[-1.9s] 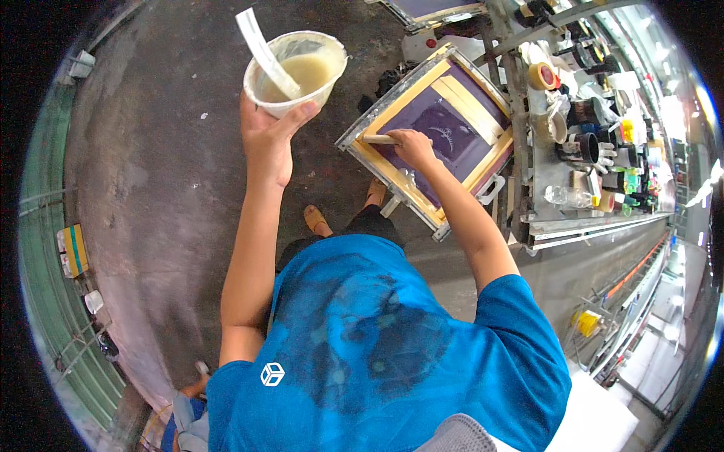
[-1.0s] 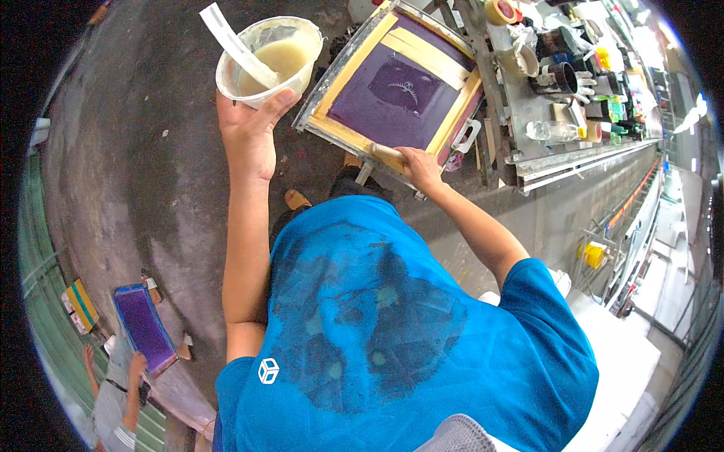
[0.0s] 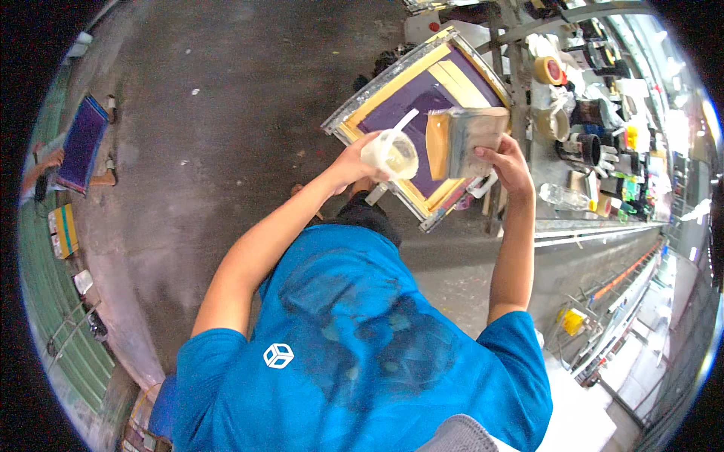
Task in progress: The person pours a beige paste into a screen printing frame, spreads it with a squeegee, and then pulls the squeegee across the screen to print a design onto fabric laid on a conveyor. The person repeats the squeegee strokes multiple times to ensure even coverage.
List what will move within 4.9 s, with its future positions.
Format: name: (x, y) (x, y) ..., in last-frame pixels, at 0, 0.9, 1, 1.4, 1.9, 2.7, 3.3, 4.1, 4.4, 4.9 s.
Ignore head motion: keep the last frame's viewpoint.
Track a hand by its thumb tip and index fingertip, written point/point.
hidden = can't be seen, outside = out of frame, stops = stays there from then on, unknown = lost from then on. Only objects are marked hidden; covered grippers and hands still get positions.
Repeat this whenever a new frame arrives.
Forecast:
translucent cup of yellowish paste with stick: (391, 156) (409, 126) (393, 122) (345, 84) (377, 119) (345, 46) (398, 108) (359, 76) (376, 90) (382, 73)
wooden squeegee with yellow blade: (466, 142) (526, 167) (526, 170) (510, 158) (526, 154) (469, 148) (501, 131) (535, 131) (529, 132) (504, 127)
left hand: (387, 179)/(385, 134) (427, 166)/(398, 89) (413, 167)/(377, 81) (369, 135)/(322, 54) (388, 160)/(364, 87) (373, 91)/(306, 5) (405, 139)/(388, 75) (371, 128)/(349, 48) (386, 139)/(361, 59) (387, 120)/(363, 32)
right hand: (477, 152)/(474, 139) (485, 207)/(509, 195) (488, 211)/(510, 201) (476, 197)/(505, 184) (499, 197)/(532, 179) (454, 186)/(470, 165) (466, 168)/(491, 156) (517, 172)/(549, 156) (514, 179)/(548, 156) (495, 171)/(518, 148)

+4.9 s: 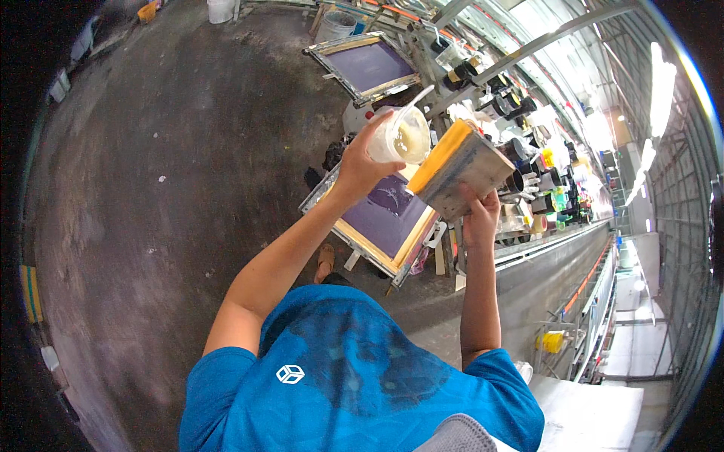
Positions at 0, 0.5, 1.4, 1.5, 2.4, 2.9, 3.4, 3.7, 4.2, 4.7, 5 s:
translucent cup of yellowish paste with stick: (400, 138) (404, 100) (325, 109) (288, 133) (204, 236) (247, 192) (355, 196) (421, 236) (477, 233) (481, 184) (479, 197)
wooden squeegee with yellow blade: (459, 169) (458, 162) (406, 186) (386, 177) (343, 166) (365, 164) stops
left hand: (402, 167)/(390, 113) (416, 131)/(394, 79) (354, 132)/(327, 95) (320, 152)/(291, 118) (238, 242)/(195, 225) (281, 212)/(247, 176) (402, 229)/(384, 181) (469, 274)/(455, 231) (511, 263)/(508, 236) (494, 201)/(493, 178) (485, 174)/(481, 151)
right hand: (465, 189)/(474, 174) (472, 168)/(472, 158) (413, 182)/(414, 177) (393, 180)/(394, 172) (345, 165)/(335, 148) (544, 177)/(495, 120) (616, 292)/(620, 273) (620, 338)/(625, 330) (570, 340)/(569, 331) (572, 293)/(564, 296) (562, 256)/(556, 257)

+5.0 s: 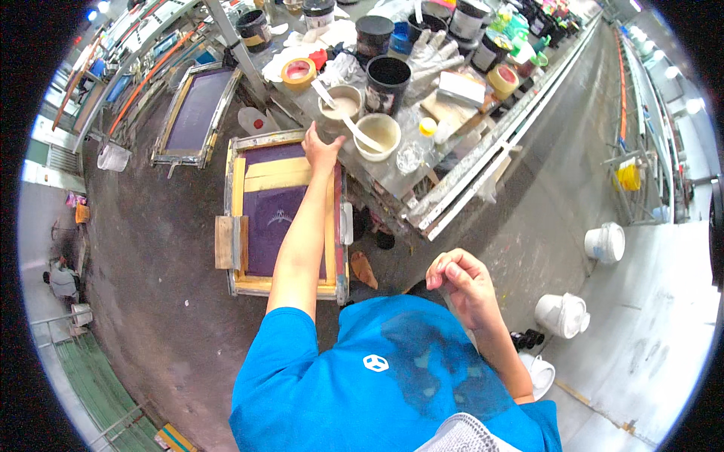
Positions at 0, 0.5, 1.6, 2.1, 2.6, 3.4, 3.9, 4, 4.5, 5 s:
tub of beige paste: (340, 107) (310, 137) (395, 264) (407, 248) (424, 247) (425, 252) (393, 263) (391, 264) (393, 238) (416, 239)
paste-coated stirring spatula: (324, 94) (292, 128) (439, 290) (439, 261) (439, 265) (430, 231) (386, 255) (384, 255) (390, 223) (430, 221)
clear plastic bottle with yellow cap: (415, 150) (415, 150) (415, 150) (415, 150) (415, 150) (415, 150) (429, 172) (435, 171) (458, 214) (465, 208)
left hand: (340, 141)/(312, 124) (322, 154)/(292, 140) (426, 293)/(367, 275) (435, 282)/(383, 247) (443, 283)/(399, 234) (447, 288)/(401, 245) (424, 299)/(367, 267) (423, 299)/(367, 266) (418, 267)/(371, 238) (431, 266)/(396, 231)
right hand: (451, 268)/(440, 274) (393, 246)/(386, 224) (466, 275)/(450, 275) (470, 254)/(450, 259) (472, 246)/(454, 252) (465, 168)/(461, 145) (425, 193)/(435, 163) (430, 192)/(436, 167) (499, 243)/(480, 201) (502, 218)/(490, 196)

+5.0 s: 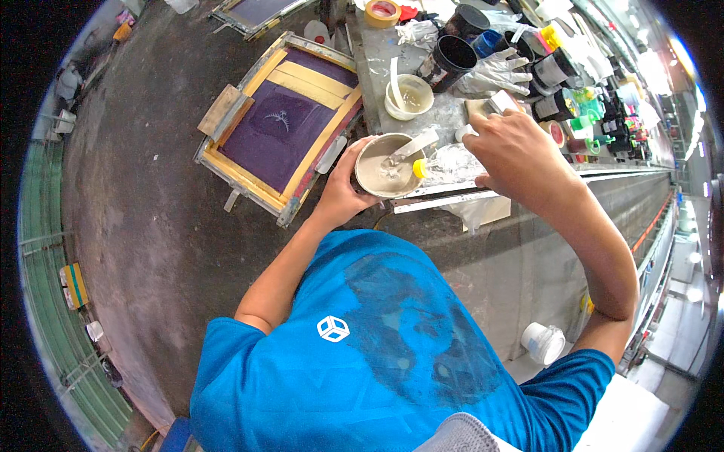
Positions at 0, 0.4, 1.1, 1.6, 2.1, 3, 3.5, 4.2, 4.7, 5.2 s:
tub of beige paste: (389, 166) (376, 161) (358, 134) (345, 137) (304, 145) (204, 220) (167, 183) (132, 142) hidden hidden
paste-coated stirring spatula: (413, 146) (402, 136) (380, 112) (376, 122) (337, 122) (221, 201) hidden hidden hidden hidden
clear plastic bottle with yellow cap: (452, 167) (449, 166) (453, 107) (448, 118) stops
left hand: (387, 196)/(375, 139) (382, 194)/(359, 136) (370, 172)/(346, 118) (337, 169)/(336, 115) (300, 195)/(296, 128) (204, 268)/(193, 205) (126, 193)/(124, 150) (125, 136)/(132, 95) (132, 134)/(139, 92) (130, 148)/(134, 110)
right hand: (486, 183)/(486, 153) (473, 197)/(470, 149) (444, 124)/(474, 120) (456, 64)/(485, 47) unknown

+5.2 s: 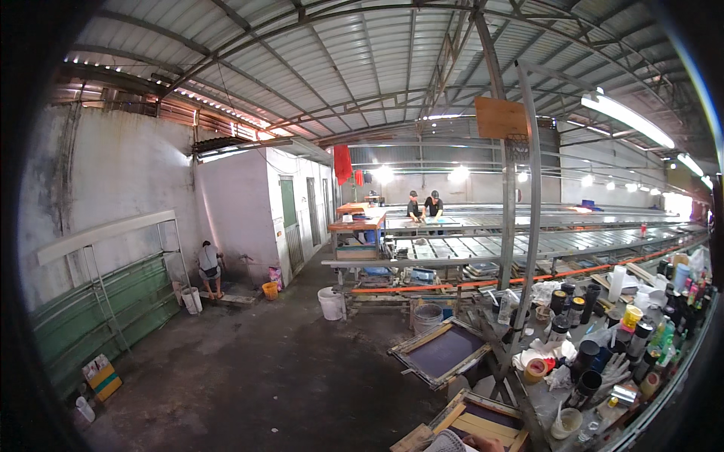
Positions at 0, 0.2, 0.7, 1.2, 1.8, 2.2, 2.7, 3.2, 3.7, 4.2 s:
paste-coated stirring spatula: hidden hidden hidden hidden outside outside (449, 451) outside outside outside
right hand: (466, 445)/(462, 441) outside/(453, 441) (464, 449)/(460, 444) (462, 445)/(457, 442) outside (463, 451)/outside (461, 449)/(458, 447) (471, 451)/(469, 450) outside outside

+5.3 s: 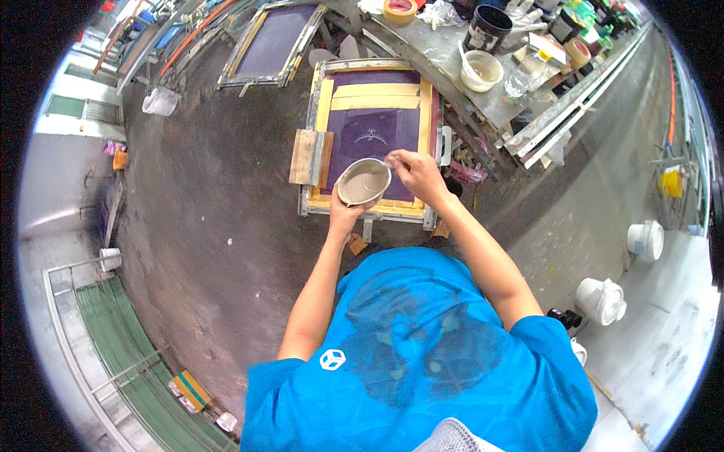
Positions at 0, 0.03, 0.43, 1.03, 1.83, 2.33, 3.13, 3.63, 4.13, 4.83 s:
wooden squeegee with yellow blade: (310, 158) (310, 158) (310, 158) (310, 158) (310, 158) (310, 158) (310, 158) (325, 165) (314, 190) (199, 296)
purple printing screen with yellow tape and logo: (371, 140) (371, 140) (371, 140) (371, 140) (371, 140) (371, 140) (371, 140) (381, 148) (371, 156) (208, 221)
tub of beige paste: (363, 183) (364, 183) (370, 189) (365, 191) (334, 177) (365, 127) (438, 49) stops
paste-coated stirring spatula: (386, 165) (387, 169) (402, 168) (415, 177) (354, 165) (367, 106) (450, 37) (450, 37) (450, 37) hidden
left hand: (373, 204)/(350, 175) (374, 204)/(351, 175) (371, 204)/(359, 177) (363, 204)/(359, 176) (346, 196)/(330, 169) (378, 142)/(363, 121) (357, 95)/(332, 87) (311, 158)/(301, 165) (294, 188)/(303, 192) (186, 306)/(197, 302)
right hand: (392, 160)/(388, 157) (392, 165)/(388, 162) (424, 163)/(421, 161) (437, 173)/(435, 170) (367, 147)/(367, 141) (512, 171)/(513, 163) (459, 160)/(466, 156) (437, 146)/(441, 147) (430, 164)/(433, 161) (234, 187)/(236, 179)

